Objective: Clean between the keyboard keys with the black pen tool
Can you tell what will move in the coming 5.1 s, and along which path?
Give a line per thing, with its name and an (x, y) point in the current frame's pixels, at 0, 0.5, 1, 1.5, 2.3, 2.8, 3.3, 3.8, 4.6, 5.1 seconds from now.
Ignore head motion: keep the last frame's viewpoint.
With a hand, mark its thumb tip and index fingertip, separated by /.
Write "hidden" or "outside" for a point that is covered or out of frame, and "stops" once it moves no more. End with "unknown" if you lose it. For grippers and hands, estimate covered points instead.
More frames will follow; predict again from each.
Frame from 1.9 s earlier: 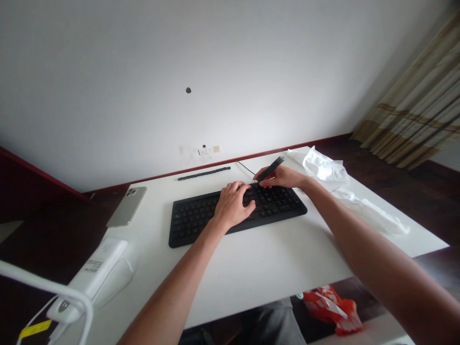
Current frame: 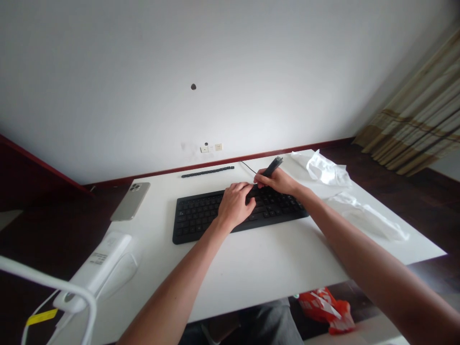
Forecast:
black pen-shaped cleaning tool: (270, 170) (269, 170) (266, 166) (268, 167) (275, 168) (273, 168) (239, 172) (234, 172) (232, 171) (231, 170)
left hand: (253, 198)/(256, 187) (253, 197)/(257, 189) (253, 197)/(258, 190) (253, 197)/(258, 189) (254, 197)/(259, 187) (257, 198)/(256, 172) (242, 183)/(241, 176) (239, 181)/(239, 179) (237, 181)/(237, 179) (236, 180)/(237, 178)
right hand: (256, 177)/(258, 184) (255, 178)/(256, 186) (254, 175)/(254, 183) (255, 175)/(256, 184) (260, 175)/(262, 185) (254, 174)/(257, 178) (255, 183)/(253, 184) (254, 188)/(247, 191) (257, 190)/(249, 194) (255, 172)/(252, 172)

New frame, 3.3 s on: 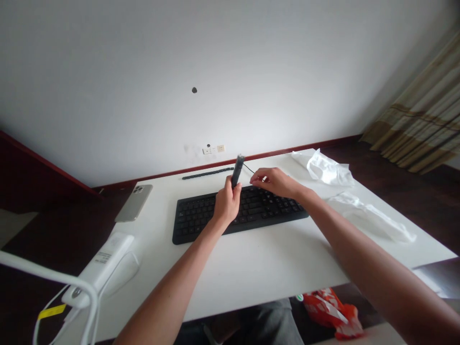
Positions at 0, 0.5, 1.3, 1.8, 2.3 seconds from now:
small black keycap: hidden hidden hidden (253, 173) (240, 166)
right hand: (252, 185)/(251, 185) (252, 189)/(245, 193) (255, 191)/(247, 195) (253, 173)/(250, 173) (241, 167)/(235, 167)

